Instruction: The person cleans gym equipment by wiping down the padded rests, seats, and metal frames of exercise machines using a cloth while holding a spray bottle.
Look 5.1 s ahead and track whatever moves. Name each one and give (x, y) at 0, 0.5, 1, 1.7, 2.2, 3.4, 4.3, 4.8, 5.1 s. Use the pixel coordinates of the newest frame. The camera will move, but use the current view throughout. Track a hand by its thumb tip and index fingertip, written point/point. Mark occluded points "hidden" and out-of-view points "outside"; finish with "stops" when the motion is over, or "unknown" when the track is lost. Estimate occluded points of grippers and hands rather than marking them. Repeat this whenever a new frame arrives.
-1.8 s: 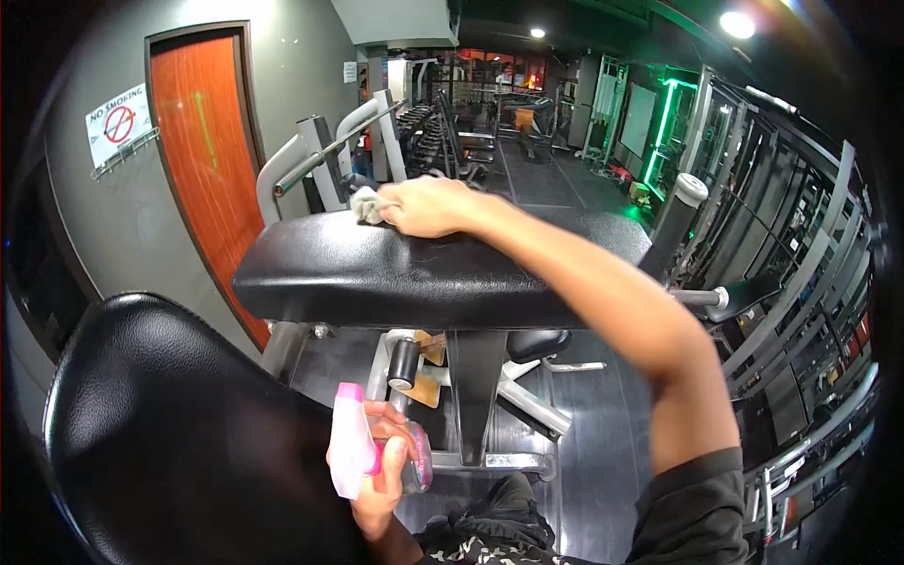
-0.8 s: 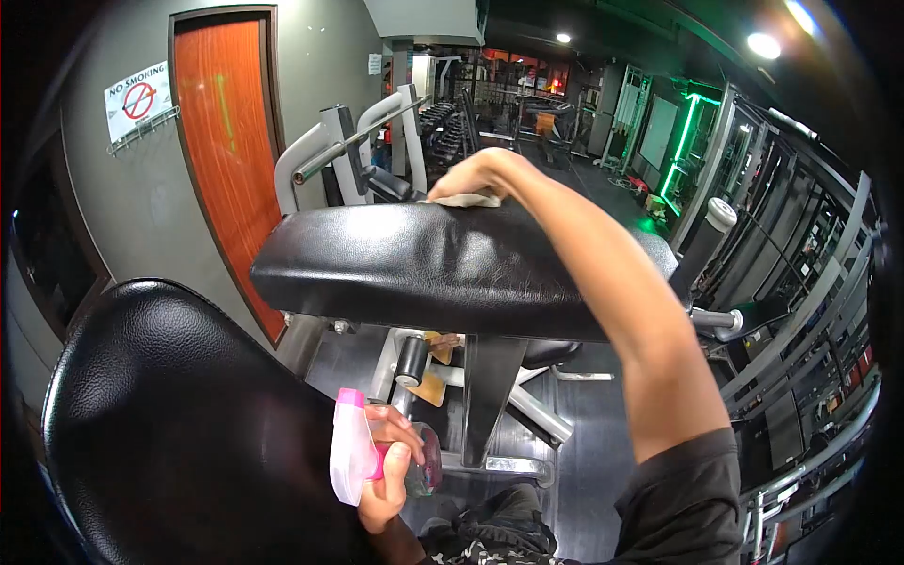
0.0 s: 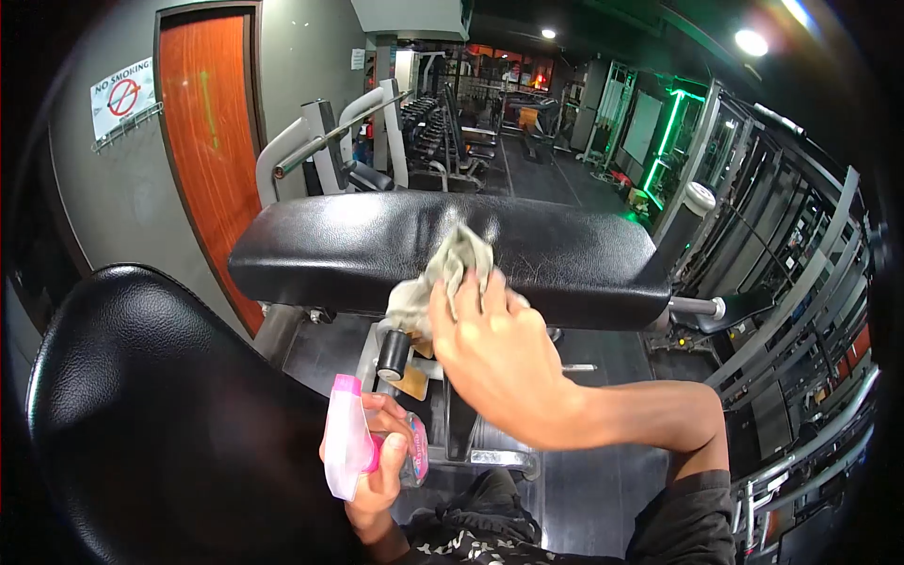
grey-green cleaning cloth: (449, 274) (433, 196) (439, 190) (599, 199) (614, 206) (640, 311) (514, 256) (538, 224) (430, 221)
clear spray bottle with pink and white trigger head: (370, 444) (372, 443) (358, 440) (365, 434) (376, 440) (389, 438) (379, 435) stops
left hand: (400, 428)/(379, 394) (397, 428)/(373, 391) (378, 426)/(358, 387) (381, 419)/(366, 386) (389, 426)/(374, 389) (404, 424)/(393, 388) (391, 416)/(377, 384) (396, 426)/(382, 392) (397, 428)/(377, 391)
right hand: (464, 305)/(461, 267) (398, 186)/(412, 188) (406, 184)/(420, 183) (589, 204)/(594, 214) (631, 223)/(631, 220) (608, 329)/(640, 301) (537, 282)/(529, 259) (561, 239)/(554, 225) (467, 228)/(445, 215)

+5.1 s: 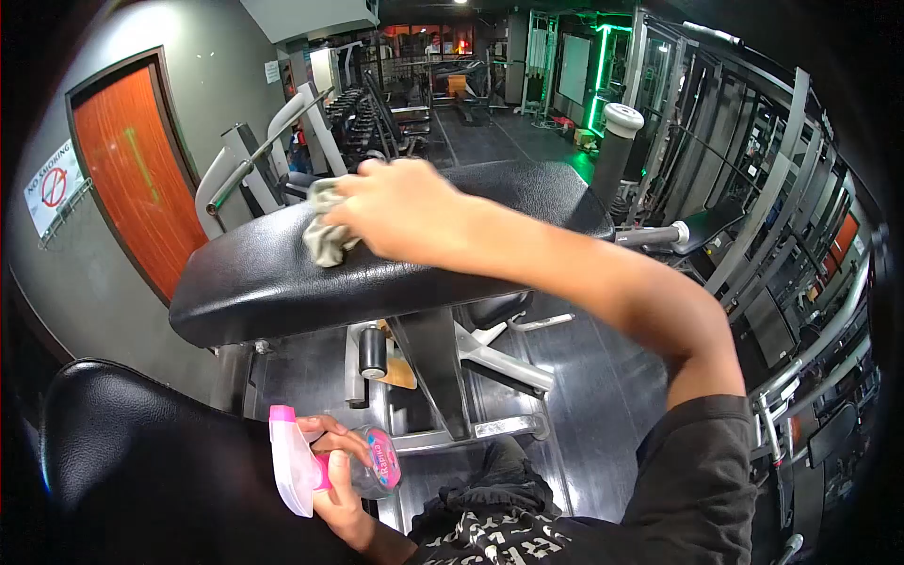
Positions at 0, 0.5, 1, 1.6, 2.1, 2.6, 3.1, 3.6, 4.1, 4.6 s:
grey-green cleaning cloth: (326, 226) (513, 154) (313, 213) (450, 160) (442, 163) (418, 185) (496, 159) (515, 149) (452, 257) (135, 334)
clear spray bottle with pink and white trigger head: (326, 463) (324, 461) (327, 455) (335, 438) (333, 438) (332, 435) (342, 438) (349, 440) (334, 475) (323, 497)
left hand: (338, 447)/(313, 413) (338, 446)/(312, 413) (342, 442)/(319, 408) (352, 424)/(326, 398) (341, 420)/(323, 393) (339, 417)/(317, 393) (356, 429)/(333, 397) (361, 429)/(340, 399) (345, 464)/(316, 433) (348, 486)/(316, 452)
right hand: (366, 221)/(341, 214) (542, 153)/(538, 147) (333, 208)/(314, 203) (480, 161)/(479, 159) (479, 166)/(471, 165) (458, 197)/(436, 193) (534, 171)/(510, 159) (548, 163)/(525, 152) (518, 288)/(457, 250) (166, 347)/(156, 336)

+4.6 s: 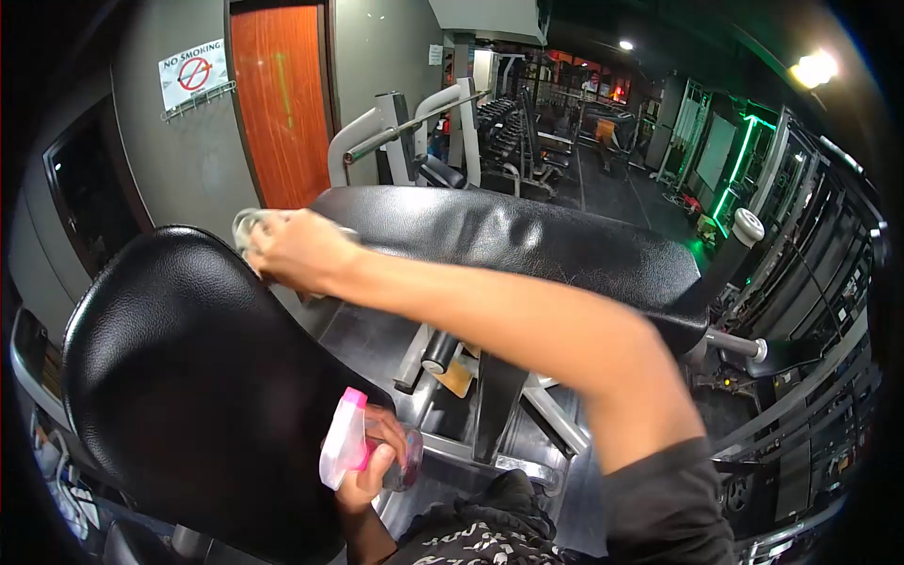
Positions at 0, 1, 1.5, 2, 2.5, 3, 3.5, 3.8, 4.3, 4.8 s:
grey-green cleaning cloth: (250, 233) (602, 323) (469, 375) (394, 344) (487, 370) (622, 405) (616, 379) (538, 362) (360, 306) (526, 346)
clear spray bottle with pink and white trigger head: (364, 448) (370, 453) (369, 460) (373, 461) (377, 452) (397, 416) (382, 417) (376, 426) (374, 423) (398, 420)
left hand: (395, 448)/(379, 407) (395, 447)/(384, 416) (399, 461)/(384, 427) (402, 460)/(386, 428) (398, 450)/(381, 414) (422, 417)/(409, 374) (399, 414)/(388, 375) (395, 425)/(384, 383) (395, 423)/(384, 380) (423, 413)/(413, 379)
right hand: (276, 258)/(270, 245) (606, 356)/(599, 344) (480, 384)/(485, 362) (406, 309)/(382, 302) (505, 333)/(472, 322) (652, 380)/(634, 362) (629, 374)/(639, 370) (538, 352)/(541, 357) (375, 333)/(368, 313) (536, 367)/(538, 335)

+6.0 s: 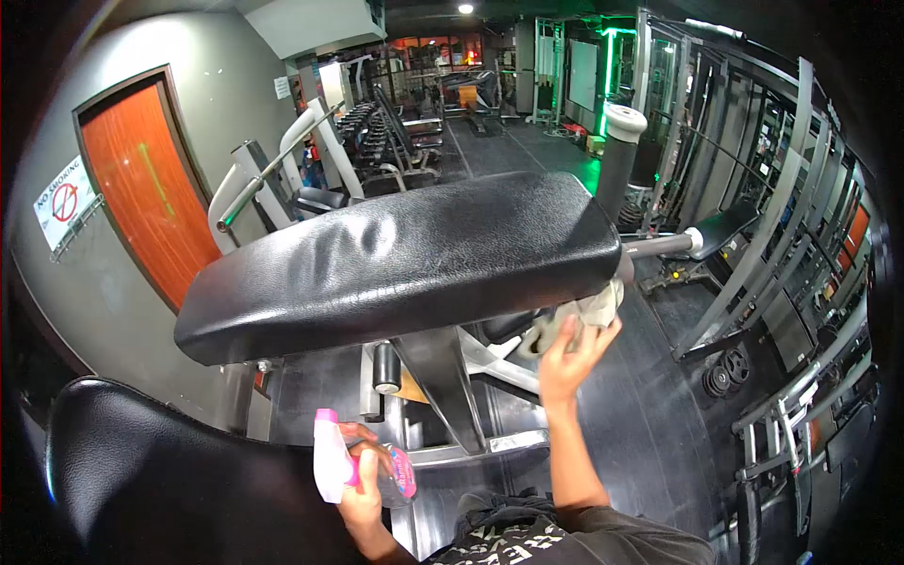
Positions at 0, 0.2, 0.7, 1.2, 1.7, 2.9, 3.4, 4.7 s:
grey-green cleaning cloth: (573, 319) (477, 343) (362, 387) (304, 397) (520, 371) (445, 376) (451, 396) (424, 365)
clear spray bottle with pink and white trigger head: (356, 463) (351, 468) (350, 480) (343, 488) (349, 479) (387, 460) (372, 460) (363, 462)
left hand: (369, 444)/(349, 421) (361, 449)/(342, 429) (366, 465)/(347, 441) (362, 481)/(338, 451) (369, 471)/(348, 443) (418, 448)/(405, 431) (397, 447)/(385, 430) (389, 447)/(377, 430)
right hand: (571, 314)/(582, 300) (464, 358)/(471, 349) (368, 382)/(366, 374) (304, 365)/(289, 370) (540, 336)/(506, 326) (442, 389)/(433, 377) (464, 418)/(445, 402) (437, 382)/(417, 365)

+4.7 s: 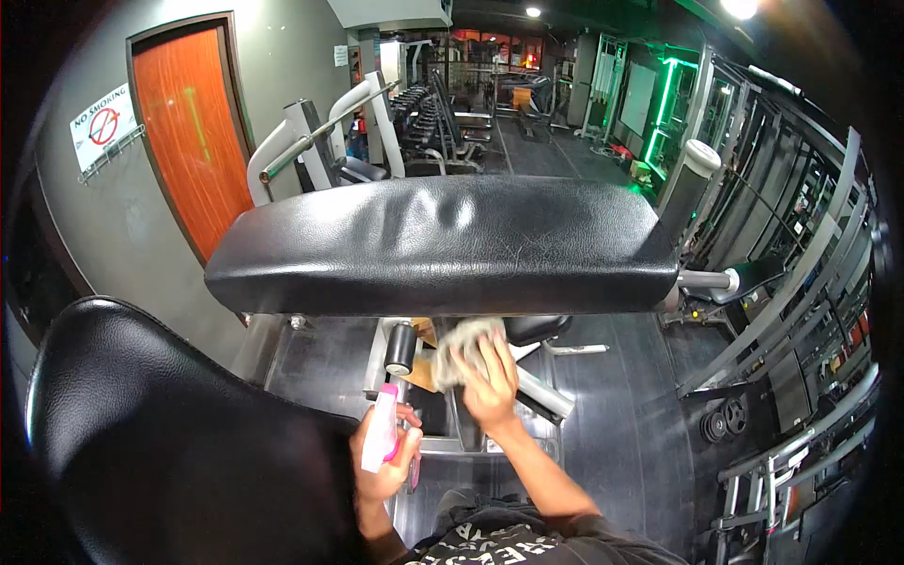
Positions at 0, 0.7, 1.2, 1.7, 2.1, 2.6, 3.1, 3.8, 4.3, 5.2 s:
grey-green cleaning cloth: (463, 350) (456, 378) (458, 392) (481, 345) (502, 373) (491, 349) (509, 345) (515, 372) (467, 403) (461, 355)
right hand: (471, 370)/(457, 349) (463, 396)/(449, 377) (465, 413)/(452, 397) (487, 325)/(491, 315) (493, 381)/(494, 380) (482, 359)/(485, 345) (499, 343)/(490, 343) (504, 379)/(508, 365) (464, 421)/(449, 409) (466, 367)/(463, 346)

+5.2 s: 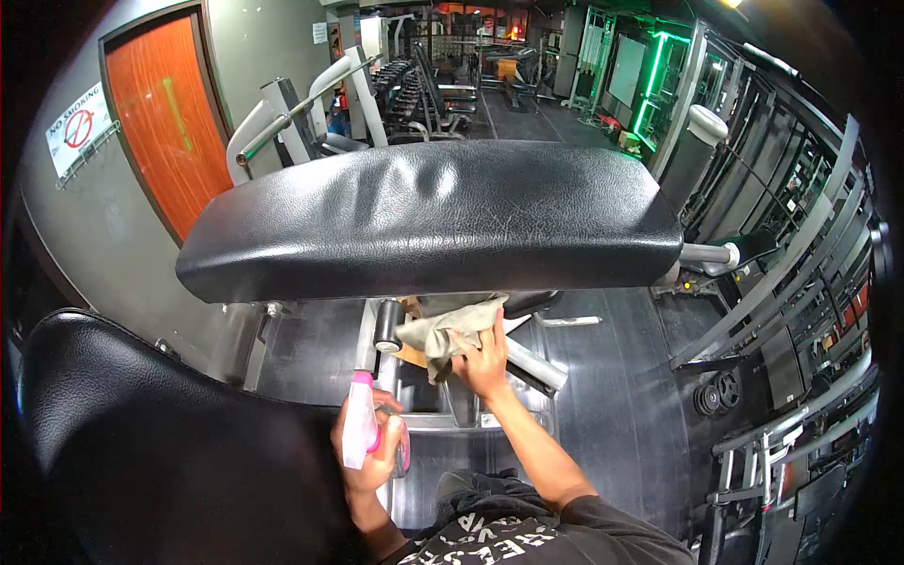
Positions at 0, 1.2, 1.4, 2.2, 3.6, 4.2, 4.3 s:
grey-green cleaning cloth: (449, 333) (433, 334) (408, 320) (453, 322) (454, 419) (466, 328) (470, 343)
right hand: (455, 346)/(451, 324) (450, 363)/(434, 344) (433, 347)/(414, 321) (472, 342)/(456, 327) (466, 416)/(456, 405) (471, 324)/(486, 305) (477, 350)/(486, 333)

